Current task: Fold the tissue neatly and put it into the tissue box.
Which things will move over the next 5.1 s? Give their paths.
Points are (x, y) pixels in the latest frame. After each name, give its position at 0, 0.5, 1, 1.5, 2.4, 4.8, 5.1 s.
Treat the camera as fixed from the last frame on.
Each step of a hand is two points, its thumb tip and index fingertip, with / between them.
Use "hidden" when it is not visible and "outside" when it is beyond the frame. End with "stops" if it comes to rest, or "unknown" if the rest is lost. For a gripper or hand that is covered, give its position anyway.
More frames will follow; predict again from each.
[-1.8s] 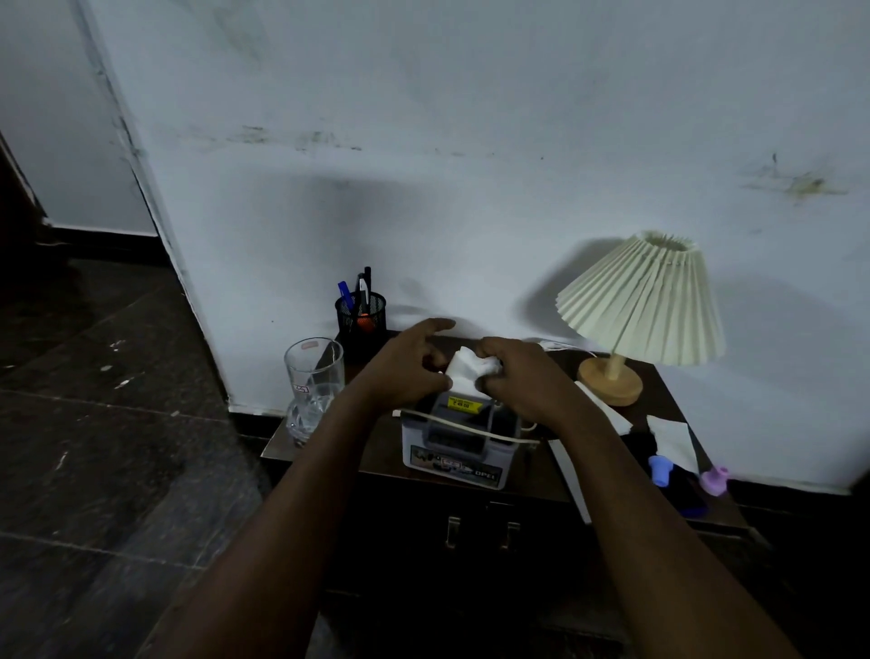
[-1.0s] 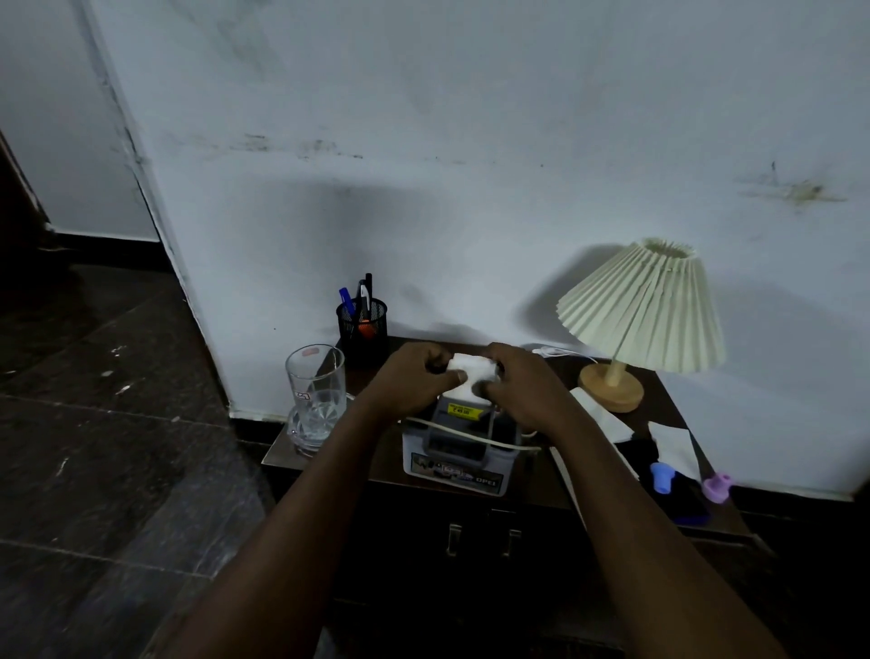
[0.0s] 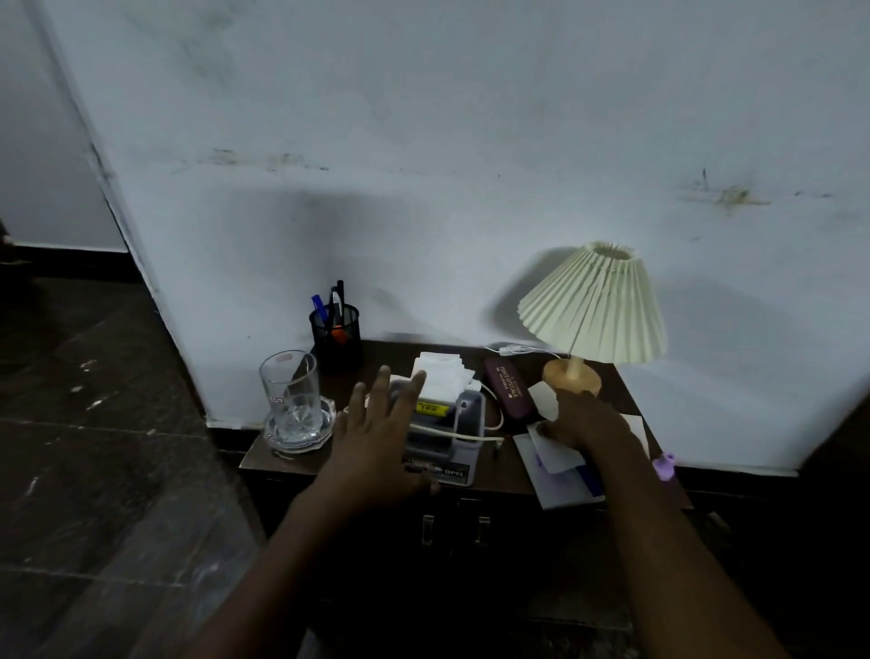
grey plastic tissue box: (443, 440) (443, 440) (443, 440) (443, 440) (443, 440) (489, 378) (541, 406)
white tissue: (544, 401) (557, 414) (544, 432) (435, 410) (428, 375) (529, 373) (529, 373)
white tissue: (555, 450) (555, 450) (542, 435) (448, 398) (442, 371) hidden hidden
small bunch of white tissues: hidden hidden hidden (368, 404) (368, 404) (368, 404) (410, 397)
left hand: (438, 482)/(416, 367) (470, 467)/(426, 366) (458, 449)/(430, 369) (442, 376)/(430, 366) (387, 366)/(393, 358) (393, 415)/(361, 357) (418, 409)/(401, 392)
right hand: (536, 428)/(559, 401) (578, 406)/(582, 389) (547, 447)/(558, 432) (466, 406)/(465, 397) (467, 344)/(460, 346) (537, 347)/(543, 368) (587, 358)/(608, 381)

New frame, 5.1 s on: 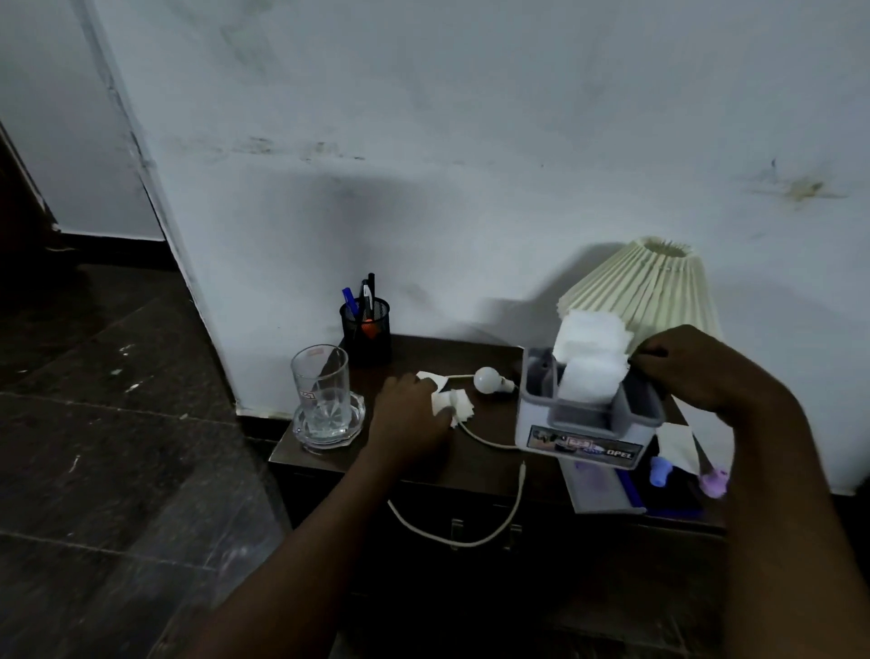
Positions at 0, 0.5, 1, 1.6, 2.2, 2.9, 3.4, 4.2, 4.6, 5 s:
grey plastic tissue box: (587, 414) (577, 423) (490, 441) (485, 464) stops
small bunch of white tissues: (449, 401) (451, 392) (411, 333) (480, 378) (448, 387) (466, 415) (464, 420) (472, 446) (466, 444) (462, 438)
left hand: (450, 410)/(432, 391) (435, 405)/(430, 396) (391, 326)/(382, 332) (440, 380)/(456, 372) (428, 384)/(436, 376) (451, 384)/(473, 387) (453, 388)/(471, 389) (438, 388)/(467, 391) (464, 408)/(467, 403) (459, 407)/(466, 377)
right hand: (637, 364)/(661, 390) (608, 374)/(642, 394) (518, 391)/(536, 417) (484, 326)/(477, 367) (494, 375)/(484, 373) (479, 373)/(473, 361) (478, 360)/(474, 368) (470, 388)/(461, 383) (462, 382)/(459, 377) (461, 379)/(457, 382)

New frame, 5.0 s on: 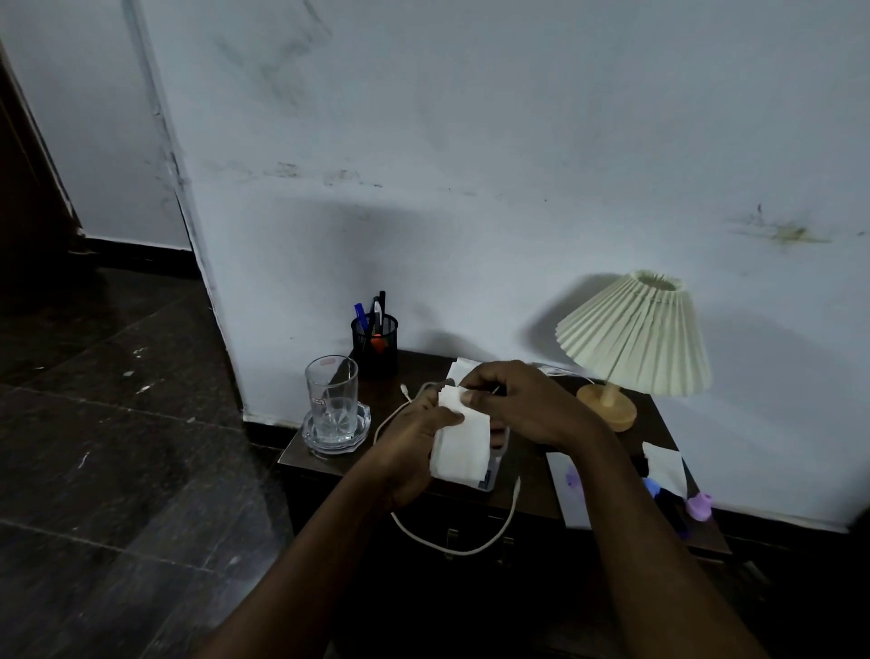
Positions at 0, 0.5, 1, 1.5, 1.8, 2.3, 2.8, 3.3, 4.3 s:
small bunch of white tissues: (461, 436) (462, 405) (465, 396) (486, 375) (467, 402) (460, 406) (456, 408) (456, 409) (459, 403)
left hand: (459, 419)/(466, 391) (458, 409)/(462, 367) (441, 427)/(443, 403) (461, 406)/(453, 402) (450, 398)/(454, 390) (443, 387)/(453, 379) (450, 374)/(457, 388) (457, 406)/(455, 380) (463, 421)/(448, 343)
right hand: (462, 392)/(458, 395) (476, 373)/(475, 375) (484, 358)/(476, 354) (510, 347)/(500, 346) (486, 377)/(478, 374) (478, 385)/(467, 385) (473, 380)/(462, 382) (465, 399)/(460, 397) (474, 415)/(489, 396)

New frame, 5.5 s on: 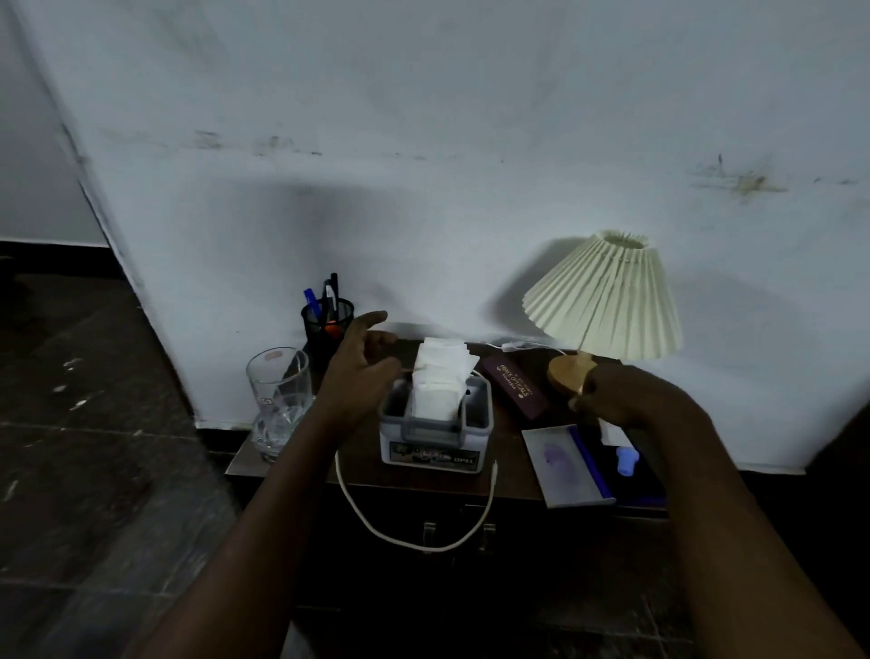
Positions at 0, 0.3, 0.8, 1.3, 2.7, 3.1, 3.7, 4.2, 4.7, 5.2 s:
white tissue: (613, 432) (461, 380) (429, 388) (425, 385) (423, 389) (419, 398) (418, 393) (420, 377) stops
left hand: (394, 364)/(385, 316) (426, 357)/(424, 355) (434, 387)/(429, 357) (428, 399)/(418, 362) (422, 403)/(398, 339) (427, 396)/(427, 377) (425, 383)/(414, 392) (430, 375)/(421, 380) (421, 380)/(416, 378) (416, 381)/(413, 376)
right hand: (571, 406)/(581, 393) (459, 368)/(457, 344) (443, 378)/(436, 366) (438, 379)/(434, 367) (452, 392)/(450, 395) (447, 397)/(436, 396) (450, 380)/(441, 351) (448, 418)/(434, 413) (446, 421)/(430, 422) (447, 421)/(429, 410)

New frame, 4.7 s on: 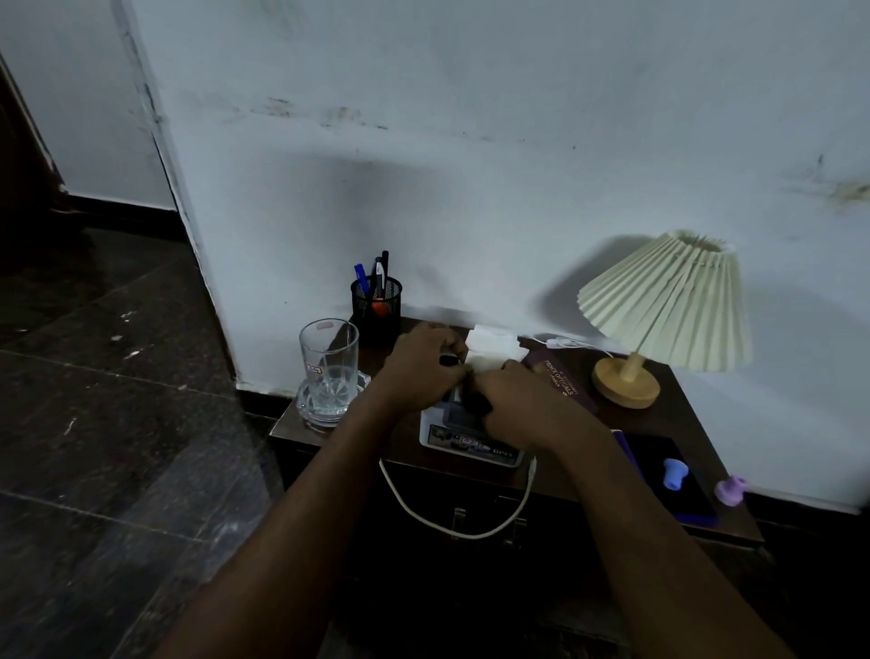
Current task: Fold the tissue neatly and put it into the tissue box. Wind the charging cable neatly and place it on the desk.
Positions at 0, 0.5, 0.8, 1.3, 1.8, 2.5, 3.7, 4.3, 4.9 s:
grey plastic tissue box: (466, 428) (466, 428) (466, 428) (466, 428) (485, 411) (488, 346) (468, 315) (480, 330) (501, 334)
white tissue: (485, 361) (486, 362) (483, 361) (484, 375) (507, 302) stops
left hand: (469, 366)/(463, 363) (464, 367)/(461, 361) (461, 365)/(460, 360) (470, 375)/(460, 342) (441, 441)/(454, 348) (464, 374)/(436, 287) (496, 399)/(479, 380) (493, 402)/(474, 400) (500, 368)/(489, 392)
right hand: (492, 410)/(475, 409) (493, 410)/(475, 397) (488, 413)/(470, 394) (510, 379)/(516, 353) (507, 397)/(531, 360) (499, 350)/(519, 320) (495, 301)/(507, 310) (503, 328)/(521, 329) (541, 383)/(533, 379)

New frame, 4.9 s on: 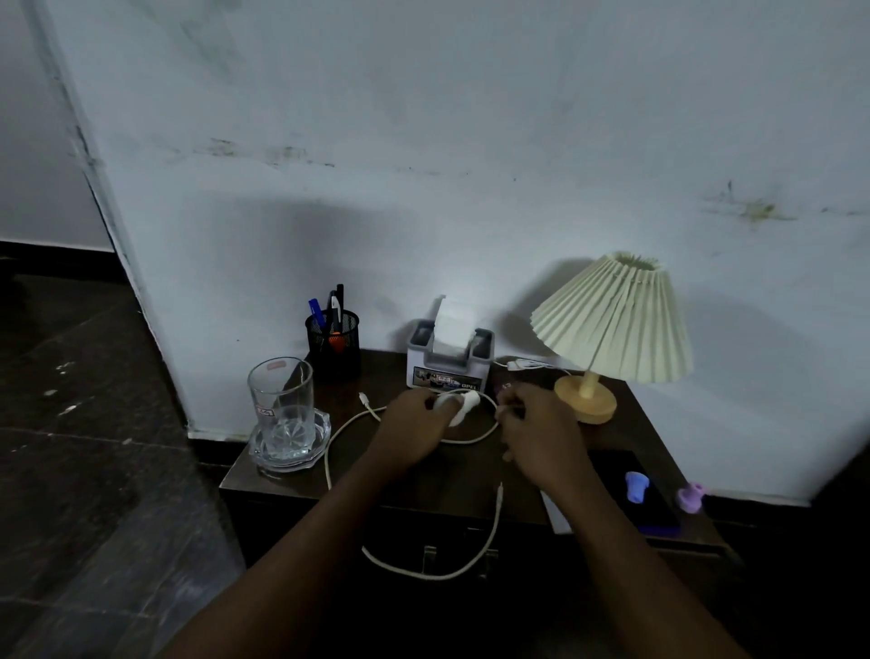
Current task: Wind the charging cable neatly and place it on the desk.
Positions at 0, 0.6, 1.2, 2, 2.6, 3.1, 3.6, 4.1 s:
white charging cable: (329, 469) (331, 448) (342, 481) (416, 456) (432, 451) (404, 468) (420, 436) (408, 433)
small white light bulb: (455, 406) (561, 402) (585, 415) (589, 425) (594, 436) stops
left hand: (459, 395)/(451, 420) (410, 417)/(411, 422) (409, 379)/(414, 385) (413, 365)/(418, 382) (456, 371)/(480, 378) (438, 374)/(455, 389) (416, 370)/(432, 372) (395, 371)/(445, 399)
right hand: (501, 407)/(493, 403) (554, 420)/(566, 405) (520, 414)/(517, 411) (540, 357)/(518, 371) (446, 424)/(436, 431) (510, 395)/(489, 372) (496, 403)/(487, 413) (497, 386)/(486, 391)

